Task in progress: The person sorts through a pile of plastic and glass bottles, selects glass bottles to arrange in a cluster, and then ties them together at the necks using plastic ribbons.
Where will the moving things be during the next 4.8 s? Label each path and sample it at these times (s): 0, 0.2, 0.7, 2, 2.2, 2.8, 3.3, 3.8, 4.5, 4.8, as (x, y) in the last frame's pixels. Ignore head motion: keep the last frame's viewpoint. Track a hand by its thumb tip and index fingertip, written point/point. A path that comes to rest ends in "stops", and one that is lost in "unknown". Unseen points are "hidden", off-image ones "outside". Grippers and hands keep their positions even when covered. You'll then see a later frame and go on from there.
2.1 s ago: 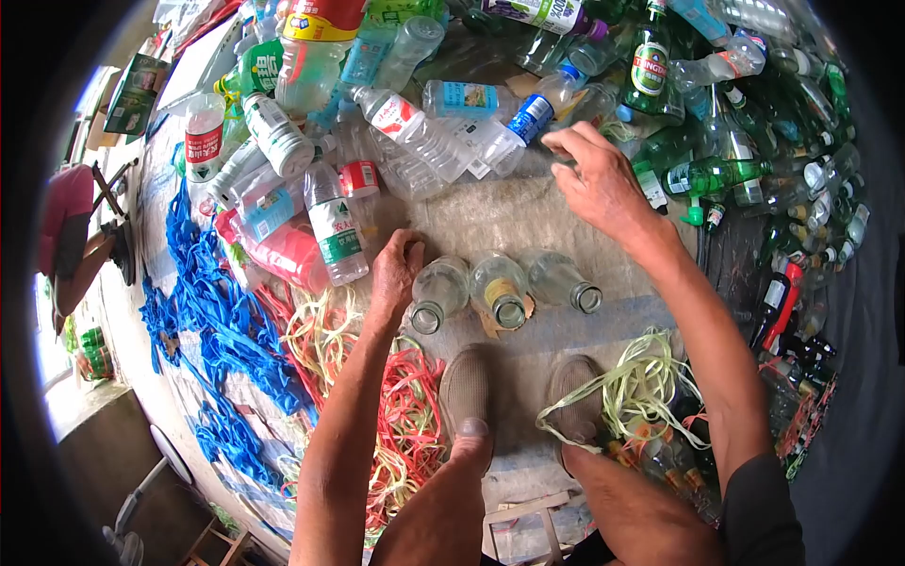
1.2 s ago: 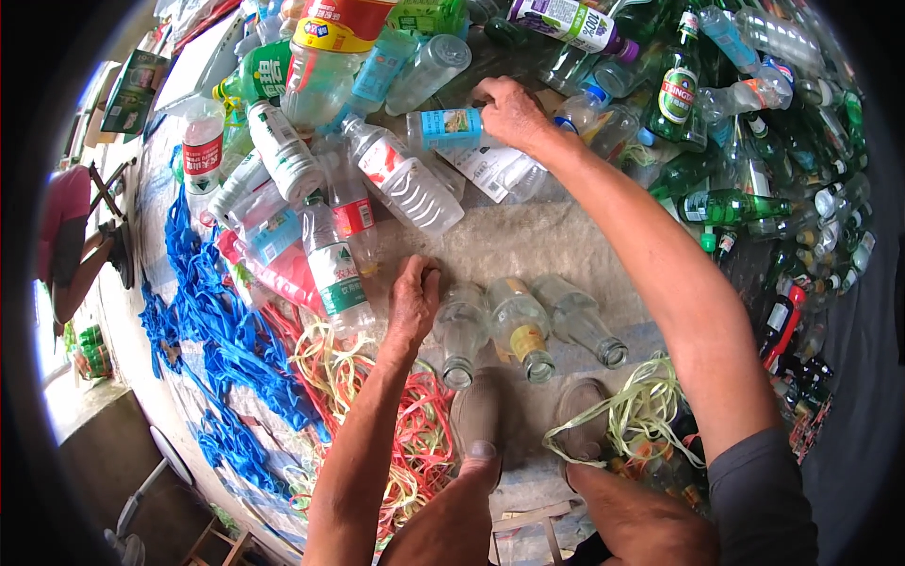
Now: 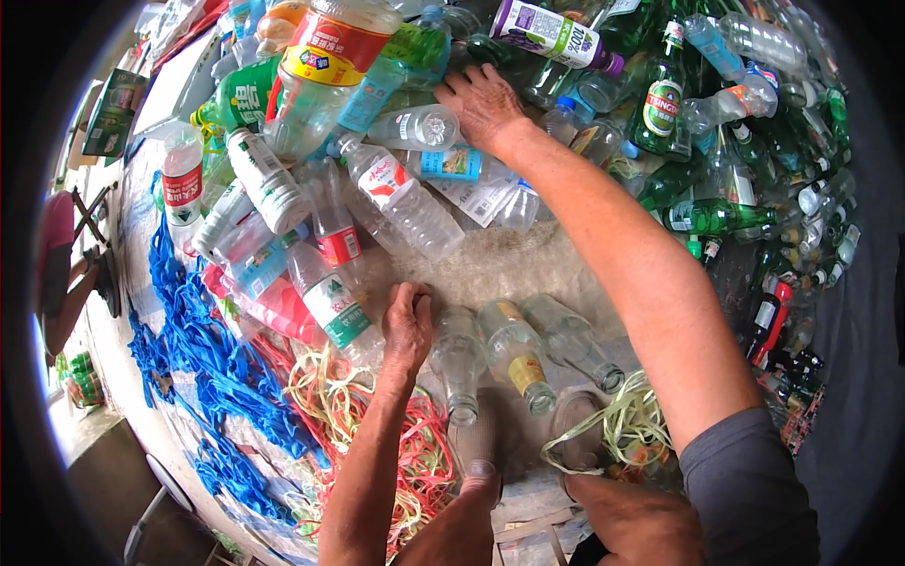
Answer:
clear unlabelled plastic bottle: (416, 127) (402, 161) stops
clear glass bottle: hidden (437, 103) (589, 62) (540, 484) (526, 478) (499, 443) (490, 435) (489, 429) stops
left hand: (424, 298)/(425, 293) (423, 298)/(423, 294) (424, 293)/(424, 289) (495, 443)/(489, 399) (491, 440)/(474, 389) (481, 418)/(450, 366) (465, 413)/(442, 365) (473, 406)/(437, 364) (415, 347)/(414, 333) (416, 333)/(412, 326)
right hand: (464, 112)/(447, 93) (461, 111)/(448, 82) (550, 86)/(597, 37) (527, 377)/(499, 405) (501, 371)/(473, 386) (487, 344)/(452, 370) (489, 337)/(447, 376) (492, 354)/(465, 400) (622, 263)/(616, 252) (612, 108)/(641, 89)

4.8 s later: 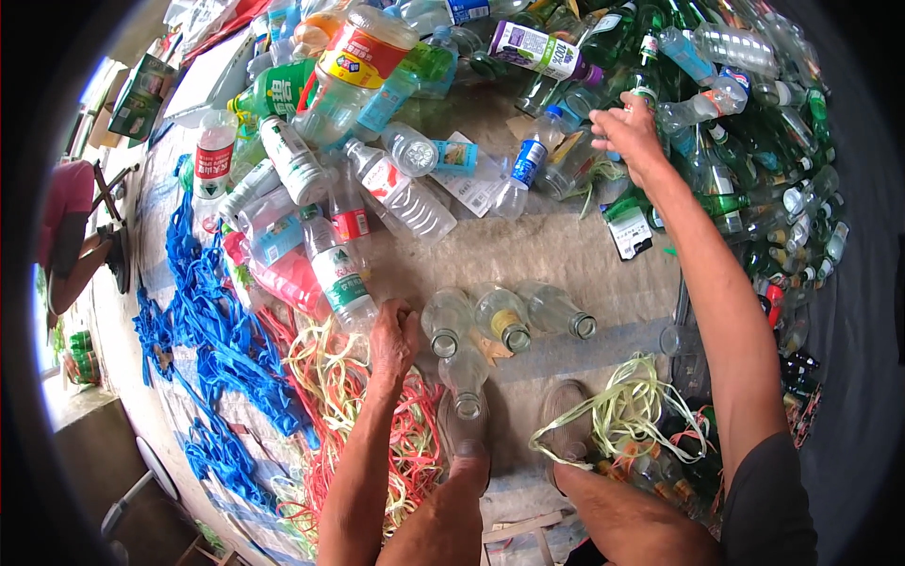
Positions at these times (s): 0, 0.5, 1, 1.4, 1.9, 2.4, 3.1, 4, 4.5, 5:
plastic juice bottle with purple label: (543, 52) (490, 55) (428, 112) (412, 114) stops
plastic Pepsi bottle: (529, 163) (529, 163) (529, 163) (529, 163) (529, 163) (530, 162) (514, 171) (442, 204) stops
glass bottle with yellow label: (571, 163) (571, 163) (571, 163) (571, 163) (571, 163) (571, 163) (571, 163) (572, 162) (571, 173) (600, 232)
right hand: (591, 113)/(620, 98) (510, 77)/(535, 69) (432, 88)/(450, 80) (398, 89)/(411, 62) (469, 113)/(465, 105) (546, 144)/(564, 127) (495, 144)/(525, 126) (555, 160)/(577, 171) (552, 164)/(561, 175) (611, 251)/(594, 249)

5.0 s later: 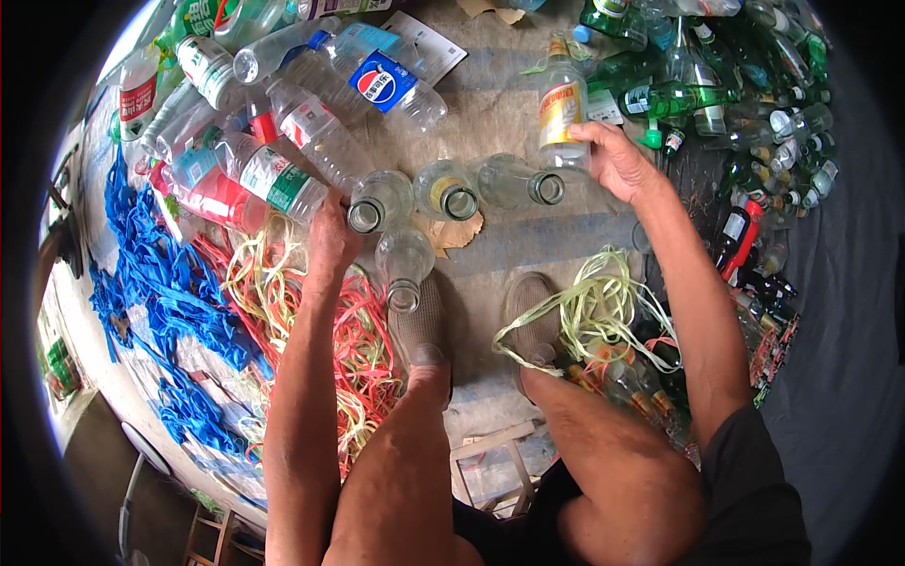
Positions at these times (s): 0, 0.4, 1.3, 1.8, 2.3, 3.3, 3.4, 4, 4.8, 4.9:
glass bottle with yellow label: (563, 108) (566, 225) (486, 260) (467, 250) (466, 254) stops
left hand: (365, 214)/(351, 195) (342, 211)/(342, 198) (348, 207)/(342, 199) (351, 205)/(346, 196) (358, 216)/(346, 203) (373, 229)/(346, 203) (366, 228)/(341, 204) (341, 216)/(341, 209) stops
right hand: (576, 128)/(555, 128) (562, 263)/(544, 228) (457, 268)/(480, 216) (451, 250)/(467, 207) (450, 263)/(467, 207) (539, 177)/(537, 177) (542, 101)/(543, 106) outside outside/(542, 2) outside/(541, 4)

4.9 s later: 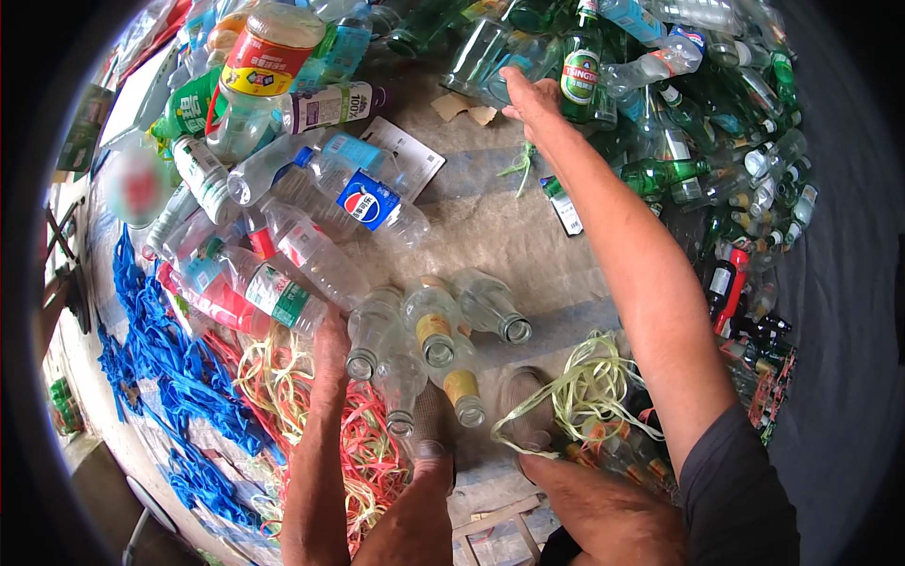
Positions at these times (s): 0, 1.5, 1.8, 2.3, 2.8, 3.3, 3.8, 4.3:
clear glass bottle: (530, 65) (531, 170) (558, 217) (630, 323) (535, 351) (514, 346) (522, 347) (513, 349)
left hand: (347, 315)/(346, 305) (367, 322)/(348, 300) (371, 322)/(350, 300) (369, 318)/(350, 296) (366, 318)/(347, 295) (374, 319)/(351, 296) (362, 310)/(351, 293) (356, 308)/(353, 292)
right hand: (499, 70)/(519, 91) (553, 177)/(524, 182) (595, 232)/(557, 223) (576, 359)/(571, 300) (494, 352)/(510, 315) (490, 333)/(503, 300) stops

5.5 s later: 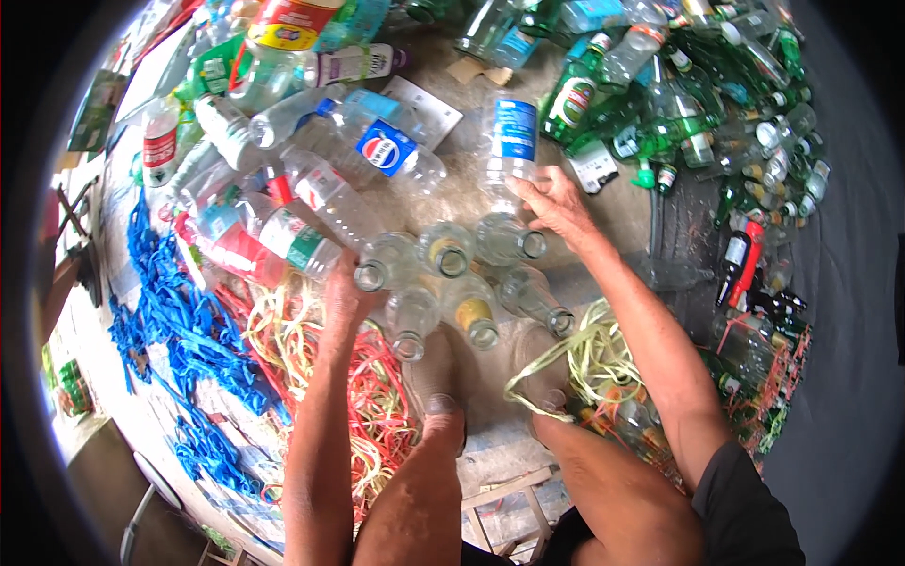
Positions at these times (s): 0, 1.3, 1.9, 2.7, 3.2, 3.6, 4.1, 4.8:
clear glass bottle: (486, 25) (486, 25) (486, 25) (489, 21) (474, 20) (503, 31) (652, 220) (564, 336)
left hand: (383, 284)/(363, 260) (391, 278)/(366, 254) (379, 280)/(366, 262) (373, 281)/(366, 272) (372, 279)/(366, 269) (372, 273)/(369, 264) (385, 275)/(366, 258) (387, 325)/(382, 312)
right hand: (511, 185)/(533, 179) (566, 162)/(564, 155) (507, 77)/(523, 64) (466, 37)/(499, 40) (455, 35)/(474, 47) (507, 52)/(513, 59) (645, 253)/(635, 219) (532, 372)/(540, 324)

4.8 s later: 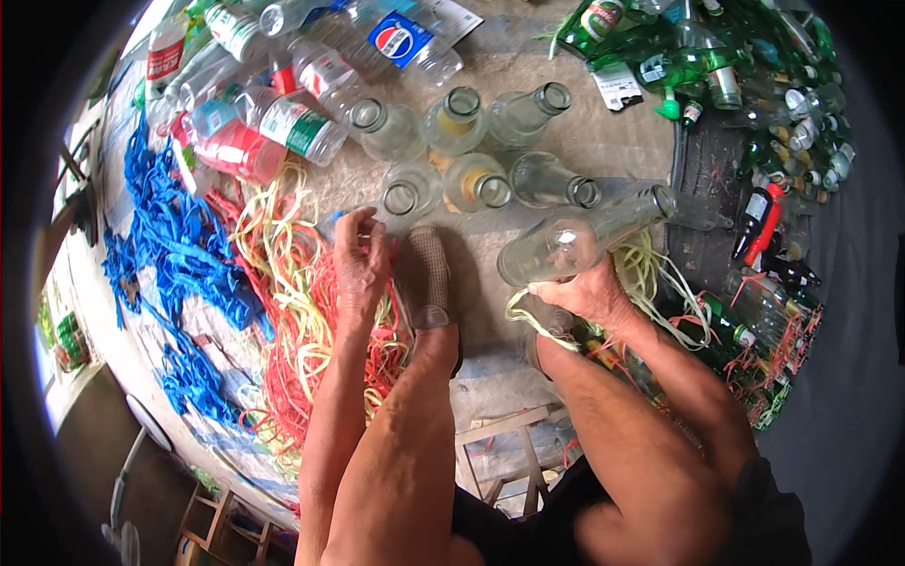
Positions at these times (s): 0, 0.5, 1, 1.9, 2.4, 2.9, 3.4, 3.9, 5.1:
clear glass bottle: (577, 238) (460, 272) (435, 254) (433, 247) stops
clear glass bottle: (696, 214) (696, 214) (696, 214) (696, 214) (696, 214) (696, 214) (688, 199) (682, 195) (513, 266)
left hand: (382, 228)/(377, 214) (416, 263)/(413, 240) (425, 267)/(412, 230) (417, 265)/(397, 227) (413, 260)/(396, 231) (414, 263)/(396, 230) (415, 267)/(396, 229) (422, 260)/(402, 233) (421, 263)/(406, 223)
right hand: (537, 285)/(550, 231) (452, 272)/(463, 222) (451, 251)/(449, 208) (446, 260)/(457, 221) (444, 252)/(453, 223) (593, 235)/(597, 245) (697, 186)/(687, 207) (693, 186)/(689, 190) (507, 269)/(509, 217)

